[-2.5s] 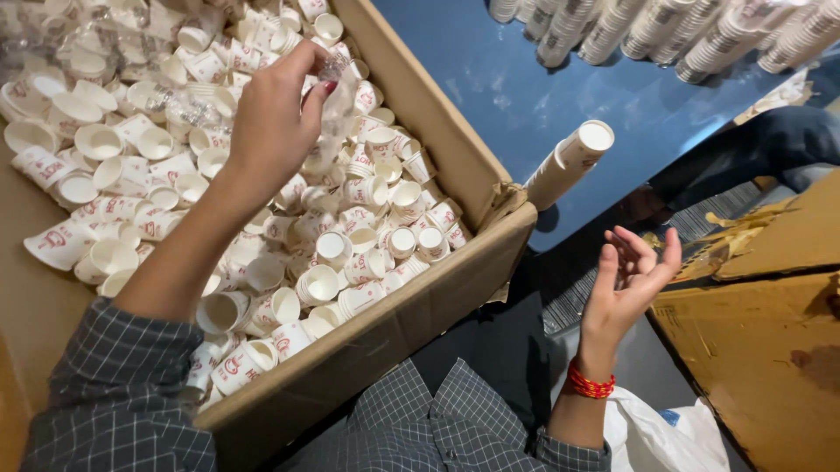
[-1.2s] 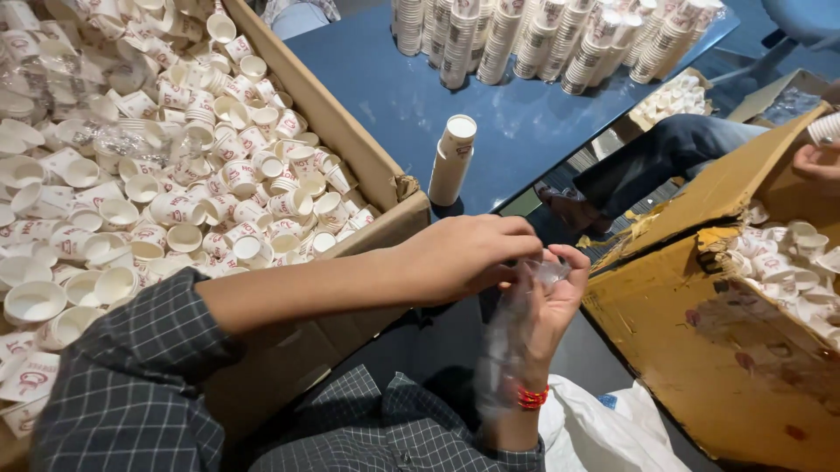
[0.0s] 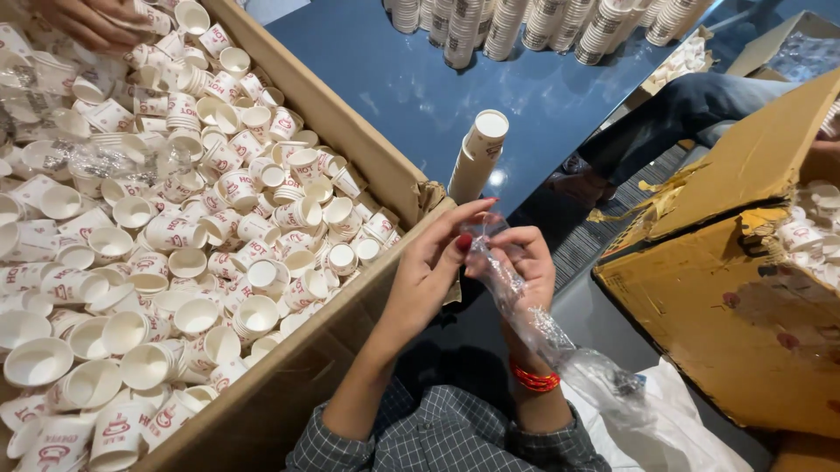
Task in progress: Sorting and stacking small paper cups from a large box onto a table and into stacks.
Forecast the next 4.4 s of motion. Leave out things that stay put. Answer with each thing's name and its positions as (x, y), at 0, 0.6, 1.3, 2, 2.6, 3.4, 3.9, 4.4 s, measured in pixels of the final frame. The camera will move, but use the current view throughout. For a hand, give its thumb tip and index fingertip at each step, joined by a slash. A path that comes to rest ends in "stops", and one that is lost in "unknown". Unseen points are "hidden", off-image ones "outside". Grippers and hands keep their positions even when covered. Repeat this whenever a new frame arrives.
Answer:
clear plastic sleeve: (545, 328) (466, 335) (483, 159) (548, 114) (533, 157) (538, 316) (562, 323) (541, 338)
tall stack of paper cups: (476, 157) (476, 157) (476, 157) (487, 143) (505, 161) (532, 317) (558, 324) (542, 342)
left hand: (473, 237)/(488, 205) (445, 228)/(449, 229) (455, 110)/(451, 113) (460, 141)/(451, 136) (469, 171)/(462, 160) (497, 211)/(493, 210) (486, 206)/(477, 211) (494, 220)/(493, 225)
right hand: (499, 248)/(504, 238) (496, 221)/(496, 220) (535, 115)/(537, 117) (490, 156)/(494, 140) (475, 191)/(480, 193) (553, 232)/(526, 214) (568, 265)/(512, 232) (544, 266)/(508, 270)

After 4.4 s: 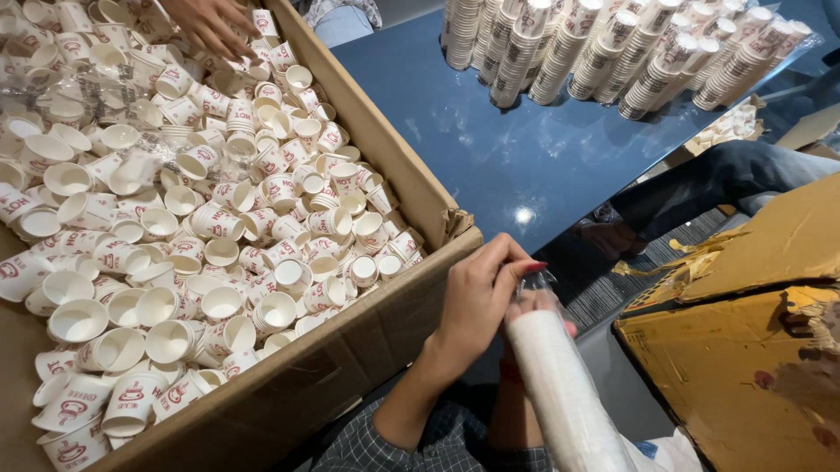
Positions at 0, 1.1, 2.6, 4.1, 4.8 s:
clear plastic sleeve: (562, 387) (503, 299) (495, 313) (573, 51) (571, 75)
tall stack of paper cups: (562, 391) (500, 307) (492, 306) (577, 59) (573, 73)
left hand: (527, 259)/(525, 263) (517, 327)/(504, 282) (442, 285)/(423, 257) (359, 315)/(349, 281) (239, 280)/(205, 249)
right hand: (571, 311)/(534, 310) (521, 266)/(527, 265) (462, 355)/(479, 285) (562, 120)/(606, 100) (569, 112)/(609, 94)

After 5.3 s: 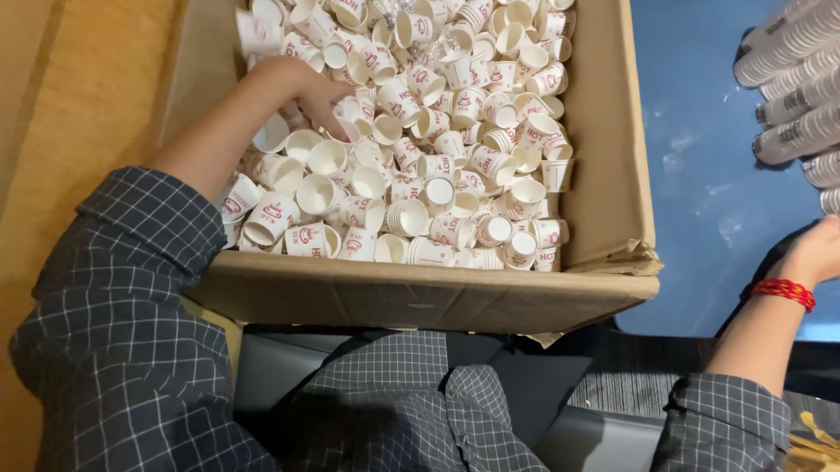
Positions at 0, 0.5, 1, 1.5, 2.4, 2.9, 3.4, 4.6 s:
nested white paper cups: hidden hidden hidden (572, 247) (624, 326) (662, 300) (711, 294) (711, 294)
nested white paper cups: hidden hidden hidden hidden hidden hidden (601, 243) (594, 305)
white paper cup with red print: hidden hidden hidden hidden hidden hidden (589, 298) (694, 285)
left hand: (339, 142)/(343, 93) (443, 212)/(471, 200) (566, 193)/(601, 162) (552, 256)/(571, 236) (589, 343)/(655, 287) (519, 249)/(559, 242) (581, 270)/(620, 228) (582, 328)/(612, 288)
right hand: (829, 217)/(823, 222) (829, 241)/outside (750, 258)/(773, 253) (660, 303)/(684, 294) (577, 318)/(662, 312) (640, 299)/(685, 303) (580, 317)/(660, 289) (679, 297)/(732, 292)

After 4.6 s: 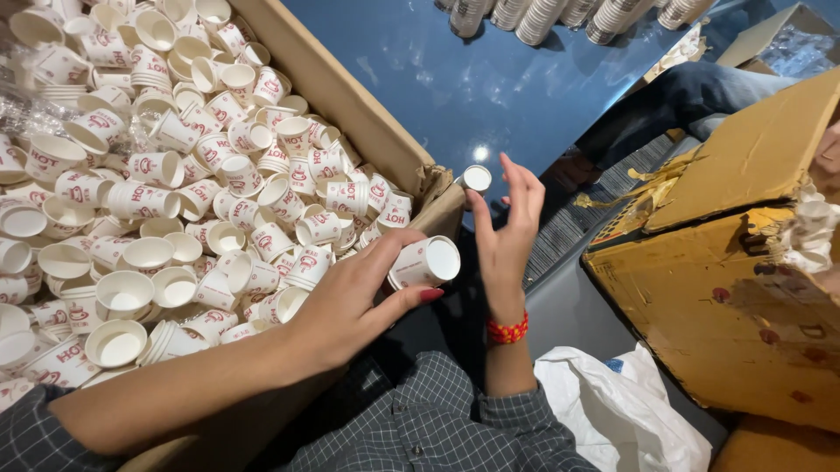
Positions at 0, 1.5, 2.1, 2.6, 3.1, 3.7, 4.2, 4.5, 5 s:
nested white paper cups: (424, 264) (492, 164) (492, 164) hidden hidden hidden hidden hidden hidden
nested white paper cups: hidden (357, 235) (521, 177) (494, 169) stops
nested white paper cups: hidden hidden hidden hidden hidden hidden (384, 196) (385, 194) (409, 209)
left hand: (427, 293)/(422, 242) (358, 216)/(345, 169) (401, 259)/(417, 248) (356, 242)/(362, 209) (337, 234)/(347, 211) (363, 236)/(353, 209) (374, 223)/(375, 180) (388, 202)/(385, 172) (407, 222)/(407, 178)
right hand: (476, 195)/(499, 163) (535, 195)/(564, 174) (487, 183)/(513, 159) (465, 169)/(493, 159) (509, 194)/(541, 174) (459, 215)/(466, 198) (456, 215)/(454, 202) (454, 215)/(452, 202) (427, 240)/(454, 202)

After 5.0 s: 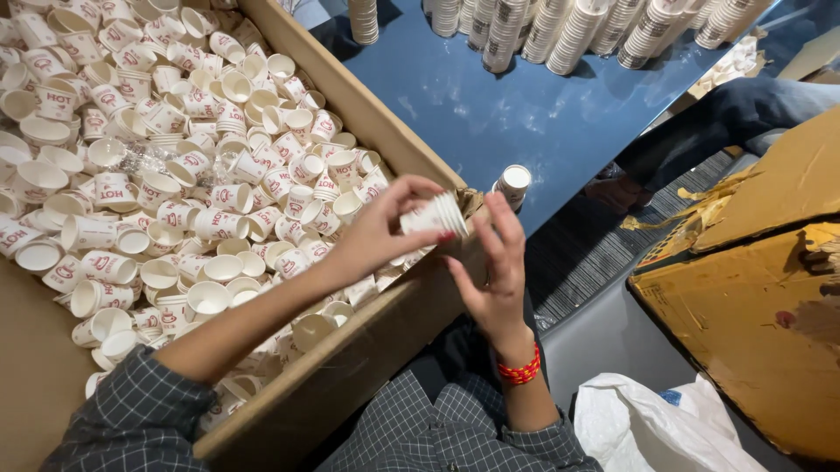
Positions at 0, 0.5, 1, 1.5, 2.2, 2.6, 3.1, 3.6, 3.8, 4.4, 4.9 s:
nested white paper cups: (434, 218) (550, 166) (512, 175) (513, 170) (513, 170) (513, 170) hidden hidden hidden hidden hidden
white paper cup with red print: hidden hidden hidden hidden (509, 242) (556, 161) (517, 159) stops
nested white paper cups: hidden hidden hidden hidden (445, 225) (459, 229) (450, 224) (445, 235) (441, 244) (466, 282) (535, 203)
nested white paper cups: hidden hidden hidden hidden (450, 274) (465, 268) (462, 263) (462, 280) (475, 268) (475, 297) (525, 218)
left hand: (436, 234)/(436, 194) (477, 283)/(473, 220) (401, 273)/(406, 221) (384, 239)/(385, 214) (445, 211)/(458, 202) (440, 212)/(455, 210) (420, 205)/(446, 206) (410, 204)/(447, 212) (412, 205)/(449, 223) (475, 274)/(483, 243) (471, 259)/(467, 225)
right hand: (456, 250)/(479, 213) (522, 174)/(553, 158) (489, 188)/(528, 172) (556, 211)/(579, 196) (474, 256)/(519, 211) (529, 161)/(566, 146) (469, 279)/(515, 227) (444, 294)/(488, 262) (472, 287)/(511, 244) (475, 286)/(490, 233) (510, 217)/(568, 166)

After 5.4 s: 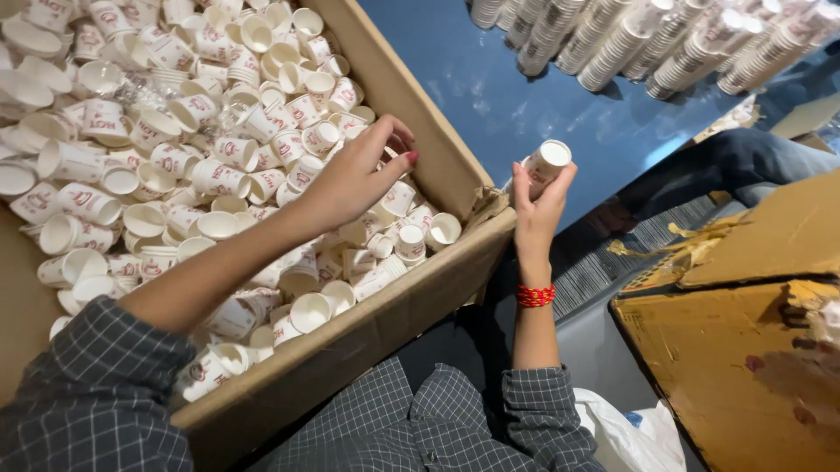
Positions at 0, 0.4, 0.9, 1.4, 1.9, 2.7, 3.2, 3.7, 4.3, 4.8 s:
white paper cup with red print: hidden hidden hidden (486, 256) (587, 139) (558, 148) (551, 152) (551, 152) (551, 152) hidden
nested white paper cups: hidden hidden hidden hidden hidden (380, 195) (429, 194) (435, 202) (466, 224) (555, 148)
white paper cup with red print: hidden hidden hidden hidden hidden hidden (419, 133) (383, 157) (379, 152) hidden
left hand: (411, 163)/(405, 148) (357, 220)/(357, 175) (347, 220)/(360, 213) (462, 218)/(483, 204) (480, 244)/(486, 214) (361, 195)/(376, 160) (416, 164)/(404, 130) (389, 177)/(375, 147) (382, 163)/(383, 142) (374, 182)/(361, 142)
right hand: (516, 166)/(551, 154) (528, 187)/(563, 159) (521, 210)/(584, 183) (465, 269)/(525, 217) (557, 143)/(618, 124) (509, 198)/(559, 171) (412, 255)/(470, 199) (429, 220)/(456, 194) (435, 227)/(500, 198) (518, 162)/(567, 141)

